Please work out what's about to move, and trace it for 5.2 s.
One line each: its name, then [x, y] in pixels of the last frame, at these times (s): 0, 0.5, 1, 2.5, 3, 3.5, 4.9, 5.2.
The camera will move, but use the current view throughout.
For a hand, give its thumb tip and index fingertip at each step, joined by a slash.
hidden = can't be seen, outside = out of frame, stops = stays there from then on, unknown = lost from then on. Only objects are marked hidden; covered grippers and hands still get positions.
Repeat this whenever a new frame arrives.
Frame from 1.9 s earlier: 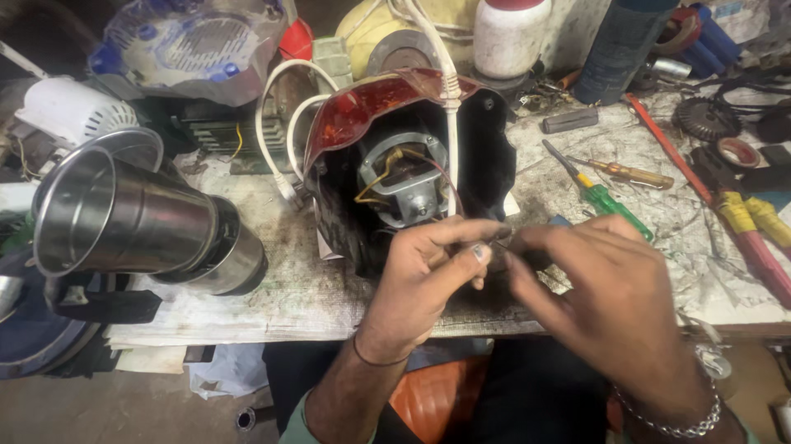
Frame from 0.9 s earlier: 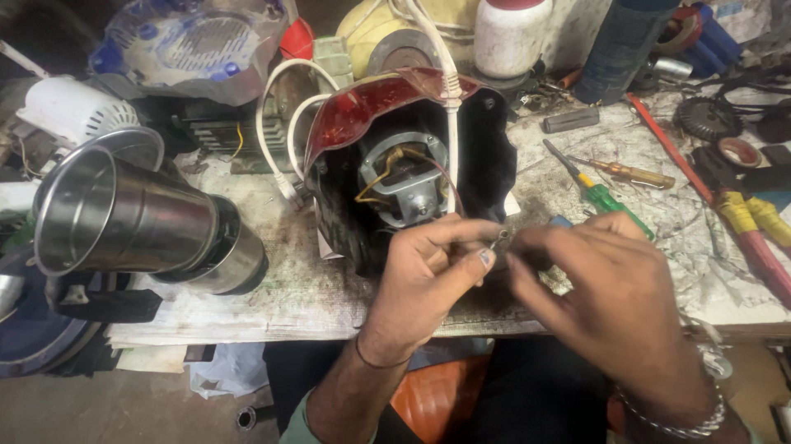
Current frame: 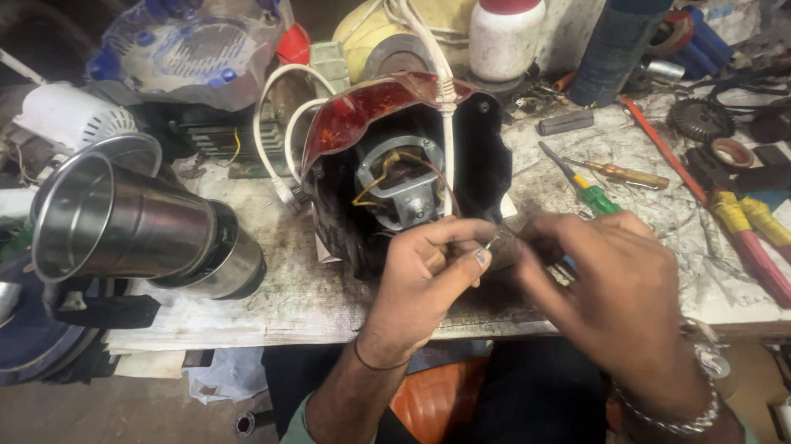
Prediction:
right hand: [520, 256]/[535, 229] [524, 252]/[539, 230] [520, 258]/[532, 238] [518, 257]/[536, 242] [525, 254]/[539, 237] [527, 257]/[545, 234] [515, 258]/[532, 240] [511, 268]/[524, 248]

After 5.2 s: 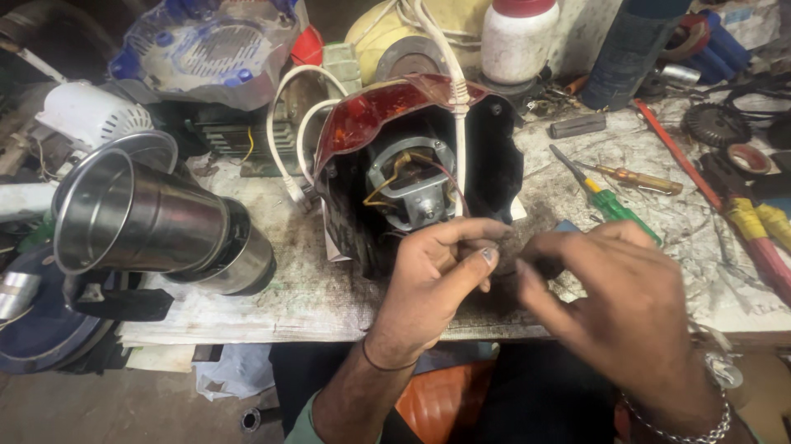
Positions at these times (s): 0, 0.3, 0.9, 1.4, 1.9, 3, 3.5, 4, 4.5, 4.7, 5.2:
left hand: [493, 255]/[508, 228] [495, 257]/[507, 231] [494, 258]/[507, 230] [492, 259]/[507, 233] [494, 258]/[509, 232] [499, 264]/[511, 238] [501, 265]/[513, 244] [498, 266]/[508, 240] stops
right hand: [519, 271]/[533, 251] [516, 272]/[530, 249] [518, 262]/[535, 246] [512, 273]/[529, 255] [515, 275]/[530, 256] [521, 272]/[534, 251] [531, 255]/[552, 238] [523, 265]/[540, 248] [522, 268]/[538, 250] [517, 271]/[535, 251] [525, 261]/[539, 243]

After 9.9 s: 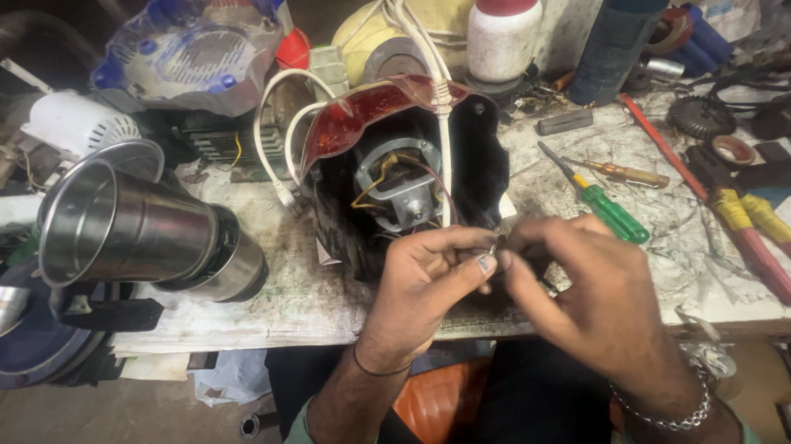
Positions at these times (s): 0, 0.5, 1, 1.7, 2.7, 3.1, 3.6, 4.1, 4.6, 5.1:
left hand: [488, 265]/[497, 237] [487, 264]/[498, 237] [487, 266]/[498, 236] [489, 272]/[494, 256] [484, 270]/[483, 268] [484, 263]/[488, 251] [477, 263]/[475, 262] stops
right hand: [509, 262]/[514, 241] [508, 264]/[514, 241] [512, 261]/[518, 239] [523, 274]/[534, 249] [513, 274]/[519, 248] [512, 271]/[523, 245] [505, 277]/[514, 249] [496, 270]/[505, 251] [501, 273]/[510, 250] [504, 273]/[512, 251]

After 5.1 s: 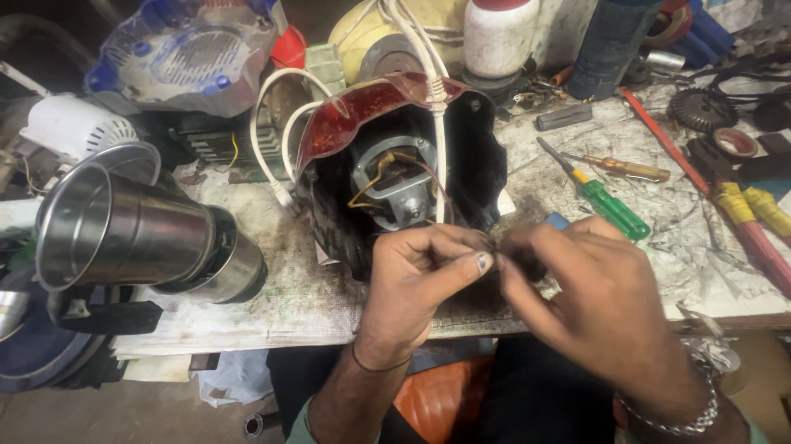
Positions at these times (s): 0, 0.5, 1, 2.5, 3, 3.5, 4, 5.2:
thin electrical wire leads: [491, 249] [493, 249] [499, 249] [477, 253] [495, 249] [472, 249] [472, 269] [435, 233]
blue wire cutter: [557, 222] [557, 222] [557, 222] [557, 222] [557, 222] [573, 245] [529, 243] [516, 245]
left hand: [478, 260]/[477, 259] [479, 259]/[477, 253] [492, 265]/[509, 253] [474, 260]/[478, 257] [481, 252]/[495, 240] [466, 253]/[469, 252] [487, 277]/[484, 275] [449, 252]/[447, 251]
right hand: [504, 270]/[512, 248] [506, 270]/[515, 246] [511, 262]/[526, 241] [484, 273]/[495, 250] [612, 203]/[614, 193] [573, 228]/[568, 206] [509, 267]/[513, 219] [474, 270]/[472, 213]

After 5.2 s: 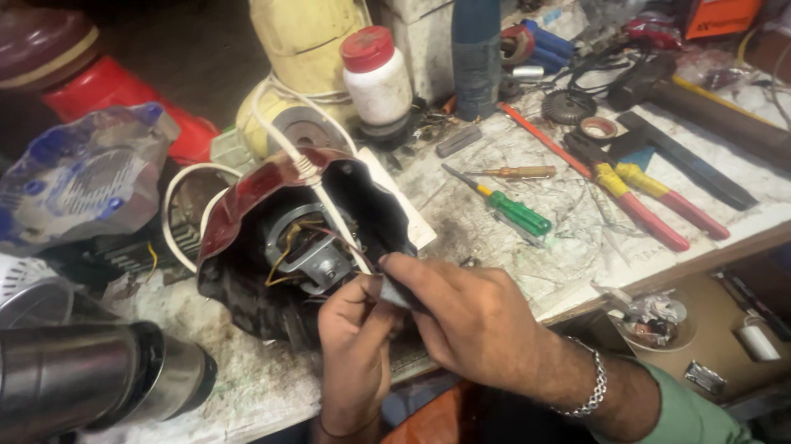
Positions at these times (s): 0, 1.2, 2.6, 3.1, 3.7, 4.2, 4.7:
thin electrical wire leads: [377, 279] [383, 278] [428, 271] [408, 273] [408, 280] [406, 279] [391, 267]
blue wire cutter: [400, 292] [401, 292] [387, 273] [380, 281] [385, 278] [385, 281] [404, 260]
left hand: [395, 293]/[394, 293] [396, 298]/[392, 290] [428, 276]/[428, 276] [412, 280]/[411, 278] [412, 286]/[413, 284] [410, 285]/[412, 285] [383, 272]/[389, 269]
right hand: [418, 305]/[395, 254] [420, 303]/[398, 255] [444, 266]/[427, 233] [436, 265]/[423, 238] [429, 274]/[414, 248] [431, 276]/[415, 246] [460, 240]/[453, 213]

